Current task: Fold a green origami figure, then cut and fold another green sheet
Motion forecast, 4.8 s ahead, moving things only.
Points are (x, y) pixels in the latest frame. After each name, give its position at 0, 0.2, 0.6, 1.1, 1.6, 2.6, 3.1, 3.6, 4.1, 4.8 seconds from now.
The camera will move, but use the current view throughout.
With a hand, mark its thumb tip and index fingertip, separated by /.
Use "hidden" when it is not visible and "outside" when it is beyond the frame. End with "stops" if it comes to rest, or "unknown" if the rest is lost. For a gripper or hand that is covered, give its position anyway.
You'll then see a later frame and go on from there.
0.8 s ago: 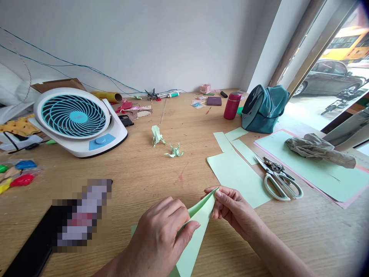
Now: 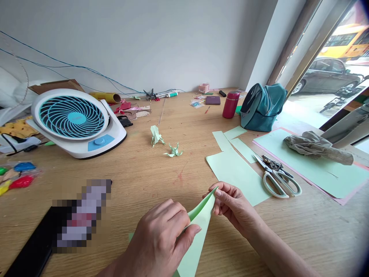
folded light green paper sheet: (187, 239) (188, 238) (188, 238) (187, 239) (187, 239) (176, 222) (176, 223) (173, 221) (164, 230) (169, 228)
left hand: (192, 220)/(184, 239) (192, 220)/(184, 239) (192, 221)/(183, 240) (191, 222)/(183, 240) (189, 217)/(183, 232) (177, 198)/(173, 207) (177, 199)/(172, 206) (174, 198)/(174, 197) (171, 202)/(172, 209) (177, 205)/(181, 206)
right hand: (215, 191)/(211, 194) (215, 190)/(214, 195) (215, 189)/(216, 197) (214, 190)/(216, 197) (217, 187)/(218, 197) (217, 183)/(219, 193) (217, 185)/(219, 193) (214, 189)/(216, 197) (209, 204)/(217, 213) (217, 214)/(221, 221)

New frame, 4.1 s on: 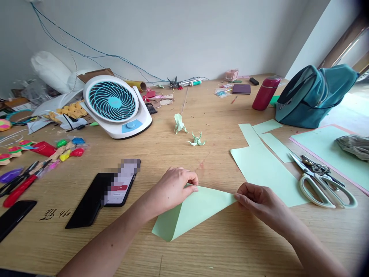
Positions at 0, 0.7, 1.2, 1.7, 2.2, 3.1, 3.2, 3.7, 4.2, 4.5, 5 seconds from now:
left hand: (195, 186)/(196, 193) (199, 190)/(202, 192) (214, 235)/(213, 204) (208, 227)/(211, 202) (208, 228)/(209, 202) (204, 230)/(215, 203) (204, 230)/(214, 203) (207, 235)/(218, 205) (220, 256)/(224, 207) (227, 254)/(230, 207) (238, 264)/(231, 208)
right hand: (234, 195)/(241, 205) (239, 206)/(244, 214) (238, 206)/(242, 214) (237, 206)/(244, 215) (238, 207)/(244, 213) (246, 230)/(236, 209) (244, 227)/(236, 208) (244, 225)/(237, 205) (245, 227)/(237, 206) (245, 227)/(236, 207) (246, 231)/(234, 210)

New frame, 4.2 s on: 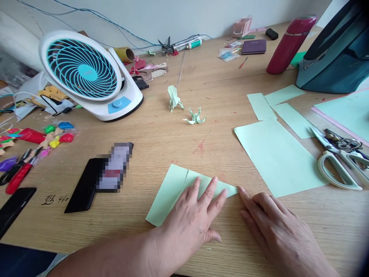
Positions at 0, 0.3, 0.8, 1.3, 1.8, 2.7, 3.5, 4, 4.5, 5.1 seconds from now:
left hand: (218, 237)/(225, 190) (226, 236)/(232, 191) (237, 245)/(233, 192) (238, 244)/(233, 192) (239, 244)/(234, 194) (239, 245)/(234, 194) (236, 247)/(232, 196) (224, 257)/(233, 207) (225, 262)/(233, 207) (228, 269)/(230, 211)
right hand: (247, 212)/(239, 190) (248, 212)/(238, 191) (247, 216)/(236, 193) (249, 217)/(236, 198) (248, 214)/(237, 191) (249, 221)/(234, 200) (248, 217)/(235, 208) (242, 230)/(230, 212) (241, 230)/(232, 213) (213, 190)/(196, 181)

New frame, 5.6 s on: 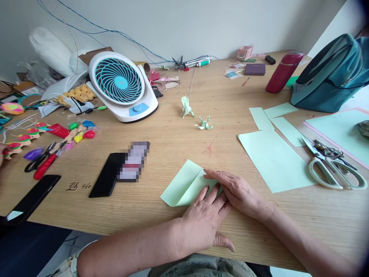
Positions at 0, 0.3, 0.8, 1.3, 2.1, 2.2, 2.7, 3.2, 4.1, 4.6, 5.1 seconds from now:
left hand: (238, 252)/(233, 198) (244, 255)/(231, 196) (245, 258)/(224, 198) (235, 269)/(216, 200) (242, 252)/(217, 200) (241, 248)/(218, 197) (235, 244)/(219, 196) (231, 246)/(218, 196) (213, 247)/(207, 200) (213, 248)/(209, 201) (201, 244)/(207, 204)
right hand: (219, 184)/(205, 171) (221, 183)/(205, 171) (223, 185)/(205, 171) (224, 185)/(204, 172) (216, 189)/(200, 176) (214, 190)/(200, 177) (215, 190)/(199, 180) (216, 189)/(201, 177) (217, 217)/(207, 192) (229, 231)/(229, 203) (237, 229)/(243, 197)

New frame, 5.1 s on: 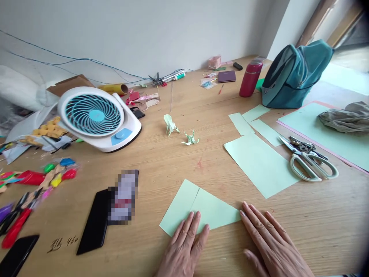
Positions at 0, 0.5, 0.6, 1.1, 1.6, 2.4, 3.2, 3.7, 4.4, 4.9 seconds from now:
folded light green paper sheet: (197, 209) (203, 204) (205, 206) (207, 208) (206, 208) (207, 214) (226, 249) (227, 210) (214, 206) (213, 202)
left hand: (211, 275)/(209, 227) (209, 271)/(213, 223) (209, 275)/(213, 226) outside/(211, 232) outside/(210, 229) outside/(195, 236) (202, 274)/(204, 272) (215, 230)/(222, 232) (196, 225)/(205, 220) (188, 211)/(192, 215)
right hand: (243, 249)/(241, 213) (252, 246)/(247, 212) (252, 245)/(247, 212) (250, 245)/(244, 213) (240, 261)/(233, 221) outside/(225, 247) outside (249, 231)/(235, 222) (263, 221)/(248, 208) (271, 211)/(256, 199)

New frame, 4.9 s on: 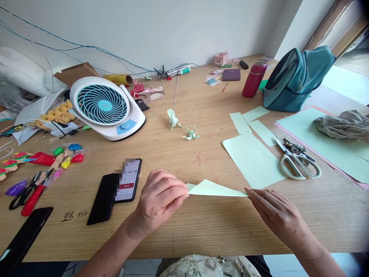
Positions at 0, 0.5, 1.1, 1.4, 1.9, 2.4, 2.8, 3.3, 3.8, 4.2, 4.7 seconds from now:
folded light green paper sheet: (206, 189) (199, 186) (211, 178) (214, 182) (211, 188) (211, 188) (211, 194) (212, 196) (212, 198) (212, 203) (214, 208)
left hand: (185, 192)/(188, 195) (189, 190)/(191, 195) (194, 190)/(177, 147) (209, 187)/(206, 175) (204, 189)/(203, 183) (200, 183)/(198, 182) (209, 190)/(215, 164) (212, 191)/(215, 175) (208, 184)/(212, 176) (207, 181)/(210, 187) (212, 194)/(218, 193)
right hand: (256, 200)/(244, 189) (259, 202)/(258, 188) (225, 181)/(225, 188) (225, 188)/(227, 193) (234, 185)/(232, 180) (234, 189)/(236, 188) (235, 192)/(234, 185) (238, 188)/(237, 167) (238, 188)/(229, 172) (243, 192)/(236, 192) (244, 207)/(233, 198)

